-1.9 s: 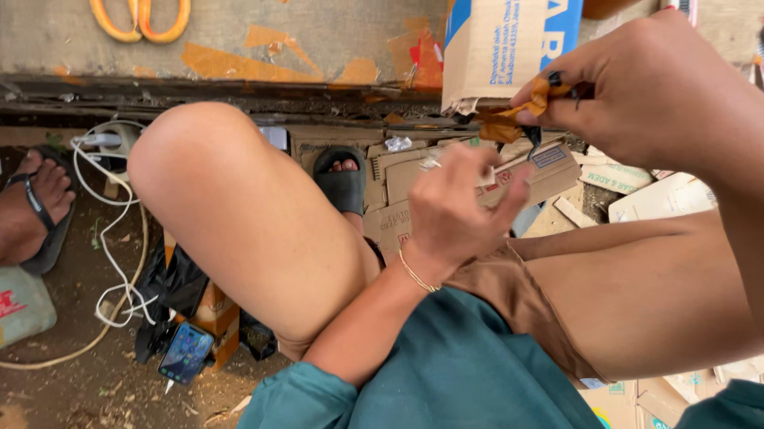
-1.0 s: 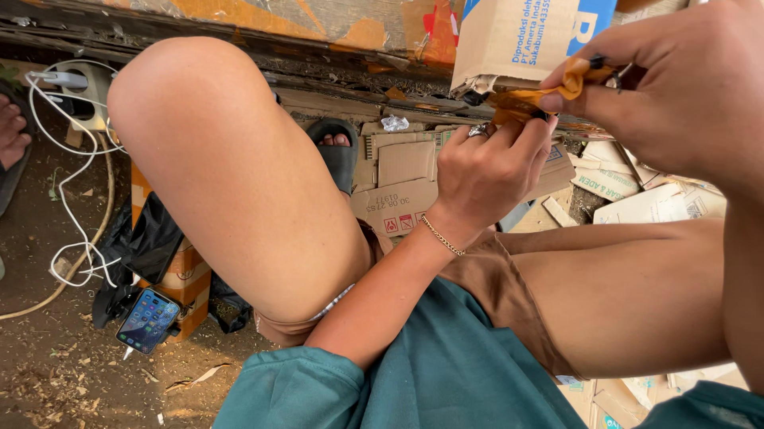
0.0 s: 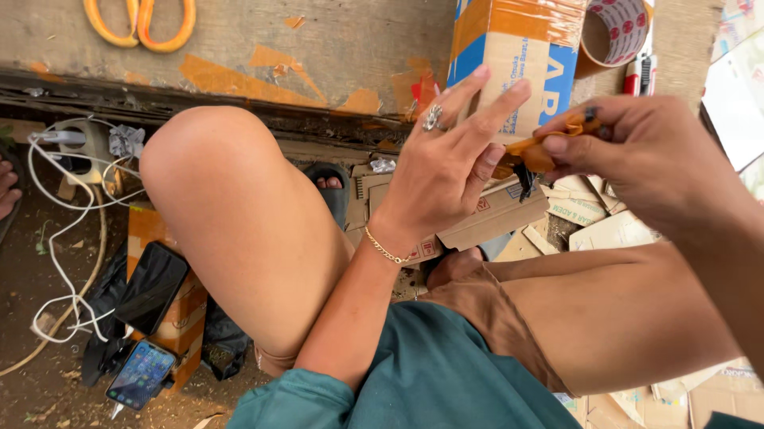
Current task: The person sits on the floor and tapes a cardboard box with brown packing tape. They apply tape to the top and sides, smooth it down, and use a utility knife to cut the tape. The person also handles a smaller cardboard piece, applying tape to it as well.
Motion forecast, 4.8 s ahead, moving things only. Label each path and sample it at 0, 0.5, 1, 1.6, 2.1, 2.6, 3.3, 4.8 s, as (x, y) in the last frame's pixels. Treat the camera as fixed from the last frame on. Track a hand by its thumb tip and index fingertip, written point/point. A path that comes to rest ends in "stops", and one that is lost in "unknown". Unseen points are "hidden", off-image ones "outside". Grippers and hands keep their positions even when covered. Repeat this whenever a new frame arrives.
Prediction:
cardboard box with blue print: (519, 30) (530, 29) (527, 39) (535, 48) (540, 46) (543, 30) (531, 49) (572, 37)
left hand: (490, 132)/(508, 87) (502, 148)/(534, 109) (526, 176)/(529, 107) (533, 164)/(500, 83) (522, 149)/(483, 60) (515, 148)/(494, 70) (505, 132)/(459, 41) (413, 43)/(424, 40)
right hand: (558, 143)/(544, 137) (572, 182)/(556, 174) (574, 226)/(566, 171) (622, 241)/(591, 145) (551, 215)/(600, 135) (553, 104)/(591, 56) (516, 110)/(584, 60) (619, 88)/outside

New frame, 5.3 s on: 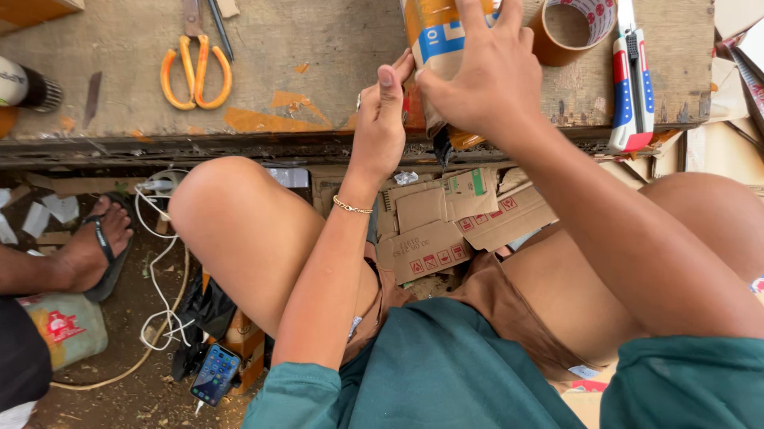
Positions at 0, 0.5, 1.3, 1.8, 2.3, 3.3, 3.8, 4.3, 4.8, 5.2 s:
cardboard box with blue print: (444, 26) (457, 45) (474, 48) (454, 37) (439, 35) (439, 35) (439, 35) outside (488, 23) (484, 41)
left hand: (394, 68)/(418, 44) (383, 86)/(392, 41) (451, 97)/(482, 61) (451, 88)/(479, 51) (432, 140)/(405, 128) (460, 130)/(445, 145) (425, 47)/(419, 61) (511, 11)/outside (510, 15)/outside (485, 24)/outside
right hand: (428, 75)/outside (472, 158)/(468, 137) (473, 159)/(470, 155) (500, 165)/(474, 139) (500, 147)/(491, 138) (537, 108)/(529, 99) (524, 101)/(515, 96) (517, 70)/(515, 80) (537, 114)/(516, 115) (521, 120)/(502, 111)

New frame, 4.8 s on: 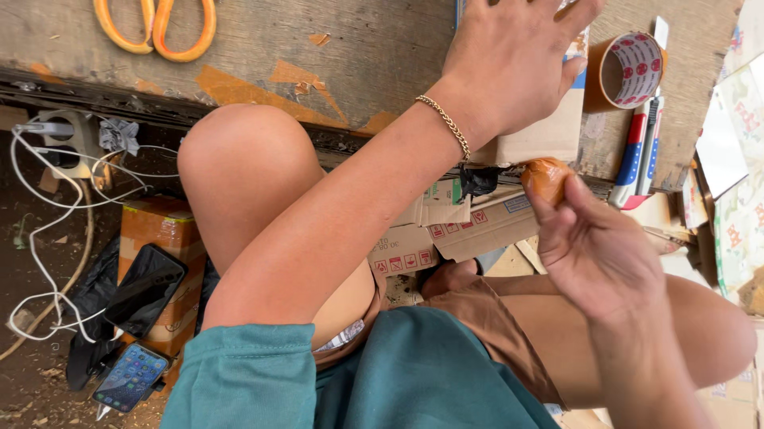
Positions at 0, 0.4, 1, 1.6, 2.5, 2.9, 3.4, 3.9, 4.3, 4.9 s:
cardboard box with blue print: (549, 60) (551, 86) (535, 64) (542, 57) (537, 61) (528, 51) (533, 54) (582, 70) (697, 61) (584, 59)
left hand: (575, 61)/outside (558, 68)/(596, 37) (511, 177)/(561, 55) (510, 154)/(540, 48) (512, 73)/(465, 28) (502, 44)/(450, 38) (526, 36)/(472, 44) (509, 5)/(516, 24) (600, 49)/(589, 25) (586, 42)/(567, 30)
right hand: (580, 176)/(562, 173) (564, 178)/(548, 164) (593, 229)/(581, 152) (584, 199)/(608, 92) (534, 101)/(603, 46) (576, 92)/(632, 24) (576, 19)/(587, 10) (618, 80)/(626, 19) (750, 83)/(668, 40) (600, 98)/(559, 128)

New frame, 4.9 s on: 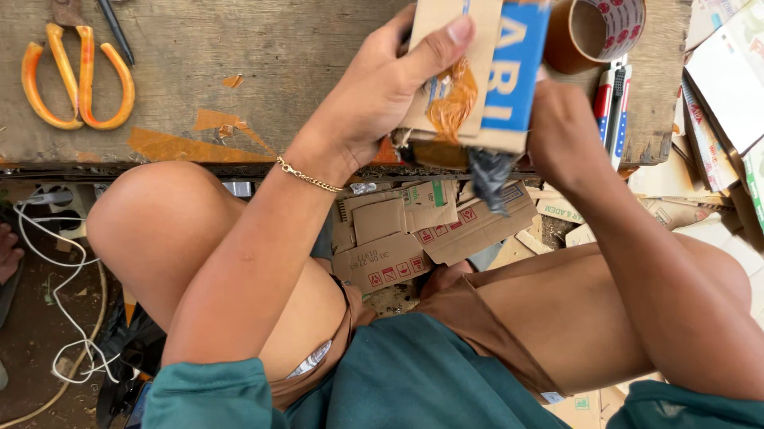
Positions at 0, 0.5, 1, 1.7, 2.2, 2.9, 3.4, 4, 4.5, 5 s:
cardboard box with blue print: (483, 48) (451, 57) (438, 35) stops
roll of brown packing tape: (594, 30) (582, 31) (614, 68) (569, 167) (587, 157) (604, 173) (599, 144) (609, 170) (595, 138) (568, 154)
left hand: (458, 36)/(465, 20) (441, 79)/(405, 41) (466, 59)/outside (546, 258)/(517, 45) (528, 196)/(523, 117) (487, 180)/(480, 162) (475, 171)/(431, 135) (445, 181)/(449, 136) (452, 108)/(460, 95) (448, 88)/(438, 85)
right hand: (529, 80)/(499, 117) (618, 24)/(646, 21) (614, 45)/(612, 33) (668, 160)/(625, 174) (671, 140)/(641, 163) (628, 112)/(627, 166) (621, 141)/(611, 140) (625, 197)/(597, 154) (654, 159)/(625, 123) (546, 127)/(546, 119)

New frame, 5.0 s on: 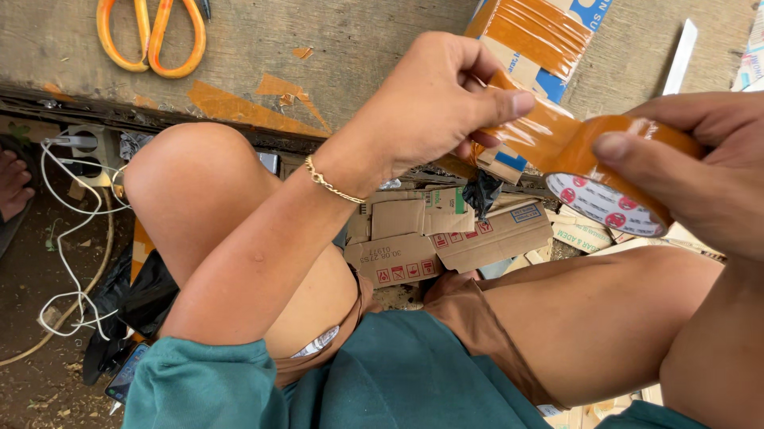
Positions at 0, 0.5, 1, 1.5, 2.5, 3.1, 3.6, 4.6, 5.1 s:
cardboard box with blue print: (537, 42) (537, 42) (525, 38) (526, 36) (513, 79) (495, 74) (492, 74) (524, 110) (516, 107)
roll of brown packing tape: (623, 176) (566, 159) (545, 148) (544, 147) (525, 172) (507, 231) (556, 254) (505, 220) (565, 238)
left hand: (535, 92)/(518, 89) (463, 103)/(434, 65) (449, 113)/(422, 76) (420, 95)/(400, 60) (564, 49)/(534, 13) (529, 171)/(503, 170) (504, 172)/(514, 183) (546, 126)/(539, 24) (529, 130)/(484, 11)
right hand: (614, 145)/(607, 140) (569, 92)/(573, 111) (549, 84)/(550, 106) (551, 86)/(554, 107) (532, 142)/(535, 182) (522, 207)/(531, 239) (545, 227)/(570, 261) (498, 201)/(509, 228) (575, 192)/(566, 230)

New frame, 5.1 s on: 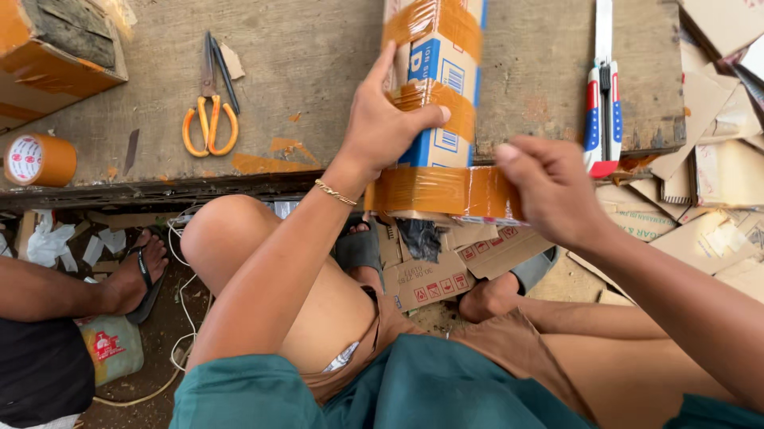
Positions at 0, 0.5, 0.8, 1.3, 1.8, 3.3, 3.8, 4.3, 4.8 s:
cardboard box with blue print: (432, 101) (420, 101) (435, 99) (429, 120) (426, 121) hidden (450, 119) (454, 122) (437, 122)
roll of brown packing tape: (504, 194) (395, 185) (407, 191) (501, 216) (503, 213) (507, 212) (500, 205) (418, 192) (485, 206)
left hand: (441, 114)/(392, 45) (403, 102)/(384, 39) (478, 118)/(438, 35) (461, 118)/(443, 76) (461, 118)/(443, 68) unknown
right hand: (494, 152)/(505, 188) (388, 159)/(405, 171) (401, 171)/(428, 194) (483, 184)/(500, 218) (486, 183)/(502, 213) (494, 178)/(514, 213) (499, 157)/(516, 198) (423, 154)/(448, 186) (481, 170)/(502, 210)

